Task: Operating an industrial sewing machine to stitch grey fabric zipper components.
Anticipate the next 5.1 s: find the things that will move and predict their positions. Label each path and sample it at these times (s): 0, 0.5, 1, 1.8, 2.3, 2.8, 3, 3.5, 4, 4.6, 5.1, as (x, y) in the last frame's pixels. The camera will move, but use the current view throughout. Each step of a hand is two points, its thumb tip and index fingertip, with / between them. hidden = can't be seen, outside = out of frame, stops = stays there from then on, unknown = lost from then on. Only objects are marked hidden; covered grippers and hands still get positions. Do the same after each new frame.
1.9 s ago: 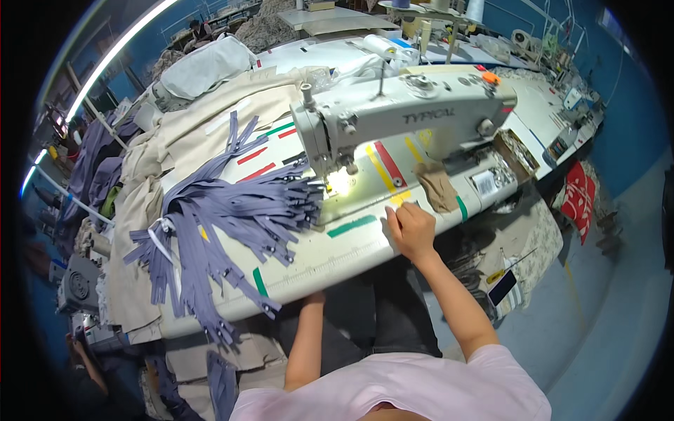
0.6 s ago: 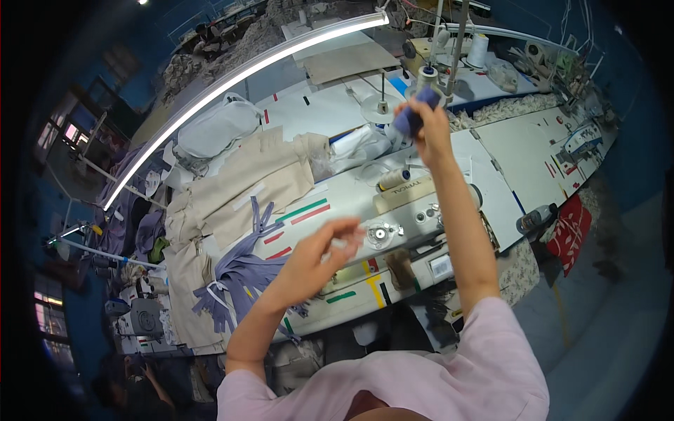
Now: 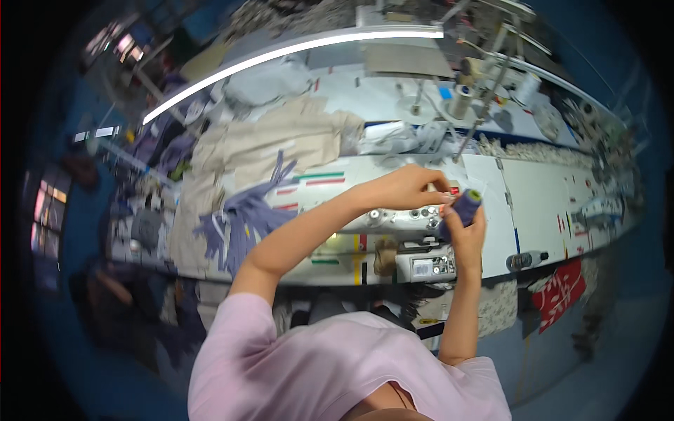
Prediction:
purple thread cone: (461, 213) (454, 180) (431, 246) (467, 366) (490, 403) (394, 333) (348, 313) (375, 344) (434, 413) outside (534, 415)
tied bundle of grey-purple zippers: (244, 216) (244, 216) (244, 216) (244, 216) (244, 216) (244, 216) (262, 226) (267, 236) (309, 348) (529, 366) (590, 261)
left hand: (447, 202)/(446, 189) (449, 147)/(439, 170) (408, 243)/(412, 238) (450, 361)/(464, 360) (477, 386)/(478, 383) (288, 277)/(290, 275) (230, 224)/(229, 221) (220, 233)/(218, 226) (291, 316)/(289, 301) (545, 352)/(541, 337) (589, 243)/(595, 232)
right hand: (447, 209)/(457, 198) (459, 164)/(460, 155) (421, 238)/(432, 232) (472, 369)/(469, 337) (508, 399)/(495, 393) (407, 314)/(390, 320) (348, 296)/(346, 304) (380, 328)/(376, 334) (444, 406)/(436, 404) outside (544, 406)/(537, 409)

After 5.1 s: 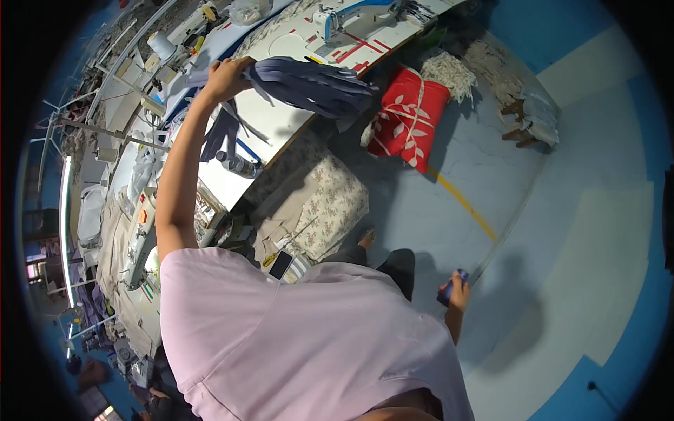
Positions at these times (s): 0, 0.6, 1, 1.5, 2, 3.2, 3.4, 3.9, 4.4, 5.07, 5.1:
purple thread cone: (453, 287) (481, 164) (406, 83) (310, 15) (296, 8) outside outside stops
tied bundle of grey-purple zippers: (290, 86) (244, 94) stops
left hand: (250, 84)/(254, 63) (276, 127)/(263, 108) (401, 85)/(392, 81) (309, 11)/(320, 19) (295, 7)/(303, 11) outside outside outside outside outside outside
right hand: (457, 270)/(452, 277) (475, 149)/(476, 158) (403, 74)/(402, 81) (326, 15)/(319, 17) (319, 4)/(319, 5) outside outside outside outside outside outside

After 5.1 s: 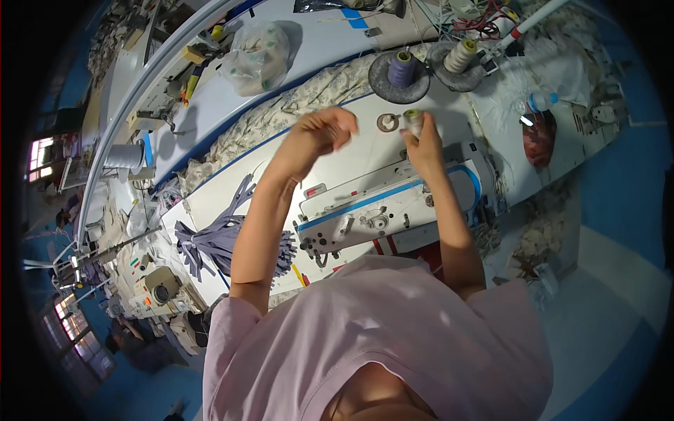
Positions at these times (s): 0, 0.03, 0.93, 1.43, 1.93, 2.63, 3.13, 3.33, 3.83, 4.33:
beige thread cone: (414, 123) (404, 125) (383, 116) (383, 116) (383, 116) (383, 116) (383, 116) (383, 116) (383, 116) hidden
left hand: (348, 119)/(353, 130) (338, 109)/(345, 121) (351, 134)/(360, 145) (374, 120)/(378, 107) (367, 92)/(372, 80) (384, 37)/(392, 35) (320, 75)/(327, 76) (280, 121)/(292, 116) (329, 307)/(329, 307) (361, 267)/(361, 263)
right hand: (394, 133)/(405, 114) (396, 136)/(405, 118) (361, 136)/(352, 125) (379, 120)/(374, 121) (377, 99)/(369, 91) (412, 42)/(404, 45) (401, 56)/(402, 50) (444, 127)/(443, 113) (495, 134)/(491, 123) (441, 70)/(440, 62)

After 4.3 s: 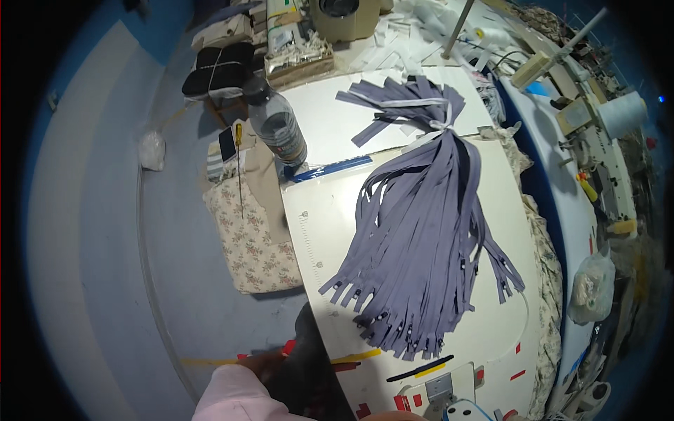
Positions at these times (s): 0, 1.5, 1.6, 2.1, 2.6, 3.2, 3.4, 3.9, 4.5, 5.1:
left hand: (305, 357)/(306, 351) (354, 397)/(355, 391) (387, 411)/(391, 408) (441, 378)/(445, 370) (445, 388)/(440, 387) (390, 401)/(390, 398) (376, 399)/(375, 397) (338, 417)/(342, 420) (414, 409)/(415, 411) (389, 415)/outside
right hand: outside outside outside outside outside (433, 407)/(440, 394) (416, 403)/(416, 395) outside/(392, 414) (290, 418)/(288, 417) outside

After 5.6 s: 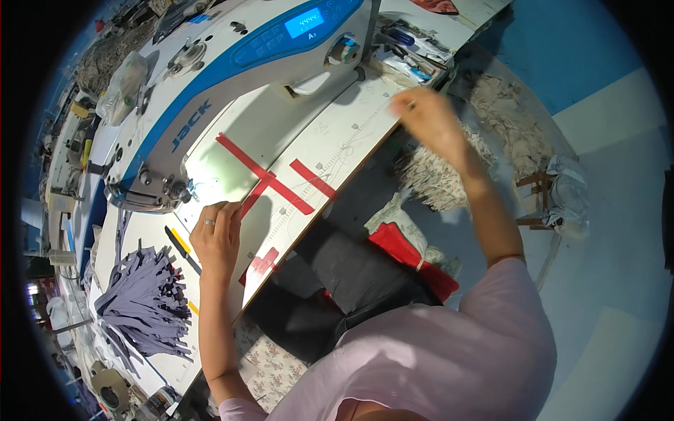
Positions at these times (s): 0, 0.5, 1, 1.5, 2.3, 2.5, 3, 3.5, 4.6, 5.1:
small thread snips: hidden (417, 53) (357, 107) (275, 200) (263, 205) (251, 204) (330, 167) (423, 200) hidden hidden
left hand: (235, 210)/(234, 205) (247, 215)/(246, 206) (256, 214)/(255, 207) (257, 212)/(255, 209) (248, 212)/(246, 207) (248, 214)/(246, 209) (242, 212)/(242, 205) (222, 223)/(224, 219) (184, 228)/(188, 225) (185, 230)/(187, 227)
right hand: (393, 106)/(394, 104) (417, 58)/(420, 55) (334, 157)/(320, 152) (282, 203)/(285, 195) (262, 213)/(271, 209) (251, 212)/(259, 206) (309, 178)/(322, 162) (416, 198)/(419, 193) (414, 180)/(410, 173) (385, 216)/(397, 202)

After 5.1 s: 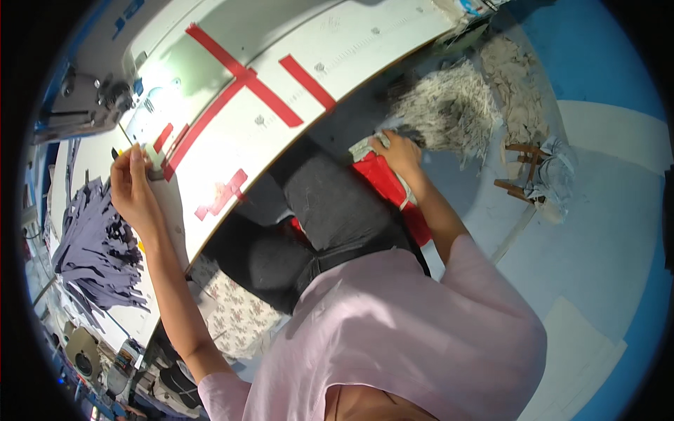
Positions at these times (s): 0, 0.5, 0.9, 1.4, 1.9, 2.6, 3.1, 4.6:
left hand: (134, 152)/(137, 148) (150, 119)/(154, 118) (152, 117)/(148, 119) (154, 107)/(147, 115) (158, 111)/(148, 113) (157, 113)/(147, 115) (155, 112)/(143, 116) (171, 147)/(167, 129)
right hand: (372, 143)/(387, 130) outside (264, 74)/(260, 72) (179, 93)/(177, 88) (199, 89)/(200, 75) (185, 92)/(185, 82) (192, 94)/(194, 76) (201, 163)/(199, 159)

